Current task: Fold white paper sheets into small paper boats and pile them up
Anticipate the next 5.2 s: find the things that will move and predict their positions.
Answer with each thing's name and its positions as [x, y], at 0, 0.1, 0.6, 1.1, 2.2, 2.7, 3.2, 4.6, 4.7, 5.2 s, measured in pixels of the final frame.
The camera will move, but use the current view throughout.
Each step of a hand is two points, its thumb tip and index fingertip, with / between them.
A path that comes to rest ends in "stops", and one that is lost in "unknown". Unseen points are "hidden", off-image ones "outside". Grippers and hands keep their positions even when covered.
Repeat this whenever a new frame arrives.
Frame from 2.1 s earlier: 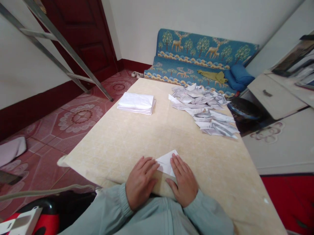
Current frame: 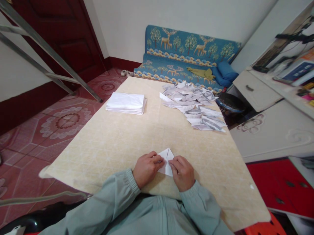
folded white paper sheet: [166, 163] [167, 163] [166, 162] [169, 165] [168, 162] [168, 163] [168, 163] [167, 162] [167, 162] [170, 156]
left hand: [163, 166]/[166, 164] [163, 166]/[166, 163] [162, 169]/[167, 163] [165, 172]/[169, 165] [165, 171]/[170, 166] [165, 179]/[170, 166] [163, 170]/[169, 166] [161, 163]/[159, 154] [162, 162]/[160, 156] [169, 163]/[168, 162]
right hand: [172, 162]/[168, 164] [172, 163]/[167, 164] [171, 168]/[164, 168] [182, 168]/[173, 164] [174, 178]/[169, 161] [167, 173]/[167, 154] [174, 175]/[169, 166] [177, 161]/[179, 164] [177, 160]/[181, 161] [174, 148]/[172, 146]

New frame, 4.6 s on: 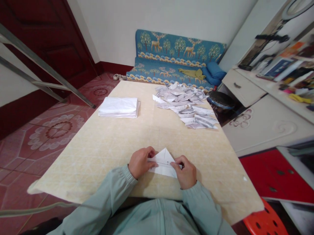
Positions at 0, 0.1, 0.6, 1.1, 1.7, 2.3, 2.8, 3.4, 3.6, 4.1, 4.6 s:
folded white paper sheet: [163, 163] [163, 163] [165, 157] [163, 153] [163, 154] [163, 153] [163, 153] [163, 154] [161, 154] [160, 155] [152, 159]
left hand: [158, 165]/[155, 156] [158, 164]/[156, 158] [164, 164]/[164, 163] [154, 161]/[160, 155] [156, 162]/[160, 160] [157, 153]/[156, 153] [156, 155]/[150, 159] [155, 157]/[153, 148] [157, 159]/[156, 160] [164, 163]/[162, 166] [156, 168]/[154, 171]
right hand: [173, 162]/[176, 164] [173, 160]/[177, 161] [168, 148]/[167, 147] [159, 157]/[157, 159] [175, 161]/[170, 160] [173, 154]/[176, 156] [173, 155]/[177, 156] [173, 156]/[174, 156] [172, 155]/[174, 153] [163, 157]/[163, 161] [196, 142]/[193, 146]

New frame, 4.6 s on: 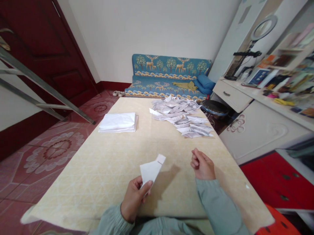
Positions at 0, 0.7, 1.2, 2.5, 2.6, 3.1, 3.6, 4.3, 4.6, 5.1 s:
folded white paper sheet: [151, 172] [172, 171] [163, 182] [159, 180] [157, 184] [159, 183] [163, 187] [157, 186] [157, 186] [157, 191]
left hand: [155, 181]/[154, 185] [152, 178]/[151, 188] [162, 177]/[162, 179] [155, 177]/[158, 175] [153, 178]/[157, 174] [151, 178]/[159, 169] [156, 203]/[163, 200] [158, 185]/[158, 176] [159, 182]/[155, 174] [154, 177]/[153, 181]
right hand: [190, 151]/[189, 156] [177, 158]/[183, 169] [160, 168]/[163, 178] [163, 175]/[158, 172] [164, 176]/[158, 175] [167, 179]/[162, 181] [164, 185]/[162, 189] [161, 176]/[159, 176] [162, 175]/[160, 176] [159, 177]/[165, 181]

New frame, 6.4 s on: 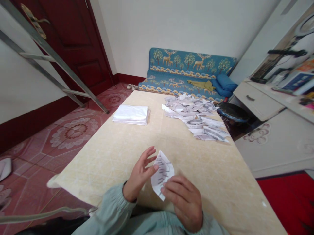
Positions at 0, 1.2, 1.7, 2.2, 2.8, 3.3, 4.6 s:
folded white paper sheet: [162, 174] [161, 193] [160, 204] [165, 188] [162, 191] [170, 181] [164, 179]
left hand: [157, 166]/[156, 151] [163, 178]/[162, 181] [165, 180]/[164, 183] [167, 168]/[168, 170] [165, 167]/[163, 170] [163, 181]/[166, 169] [165, 171]/[161, 175]
right hand: [168, 194]/[161, 191] [173, 184]/[166, 180] [168, 187]/[167, 185] [169, 172]/[171, 176] [165, 172]/[164, 176] [170, 168]/[170, 171] [170, 169]/[171, 176]

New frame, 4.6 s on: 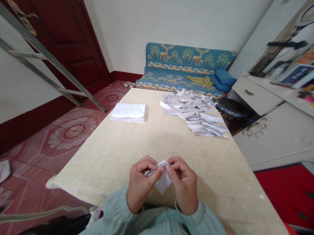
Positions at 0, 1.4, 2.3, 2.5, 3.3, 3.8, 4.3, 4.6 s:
folded white paper sheet: [162, 176] [166, 126] [168, 133] [168, 133] [168, 138] [168, 141] stops
left hand: [163, 169]/[159, 173] [161, 119]/[162, 120] [169, 129]/[166, 134] [168, 128]/[166, 134] [162, 146]/[169, 140] [164, 143]/[169, 142] [166, 137]/[164, 140] [166, 135]/[164, 137]
right hand: [168, 166]/[170, 173] [172, 124]/[171, 126] [172, 124]/[172, 131] [173, 125]/[172, 127] [176, 147]/[171, 140] [171, 145]/[170, 142] [171, 137]/[171, 140] [170, 137]/[171, 138]

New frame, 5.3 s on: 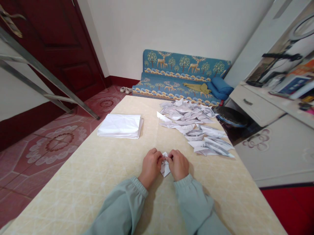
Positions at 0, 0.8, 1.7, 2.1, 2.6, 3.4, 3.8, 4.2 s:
folded white paper sheet: [165, 164] [167, 163] [167, 162] [167, 164] [162, 171] [168, 163] stops
left hand: [162, 157]/[163, 160] [166, 160]/[162, 160] [164, 157]/[164, 158] [166, 159]/[164, 158] [167, 162]/[166, 164] [161, 161]/[166, 163] [165, 164]/[170, 165] [161, 164]/[168, 165]
right hand: [168, 157]/[169, 159] [172, 159]/[175, 160] [171, 159]/[171, 162] [172, 160]/[173, 165] [164, 164]/[167, 161] [169, 162]/[169, 160] [169, 159]/[166, 160] [168, 162]/[166, 164]

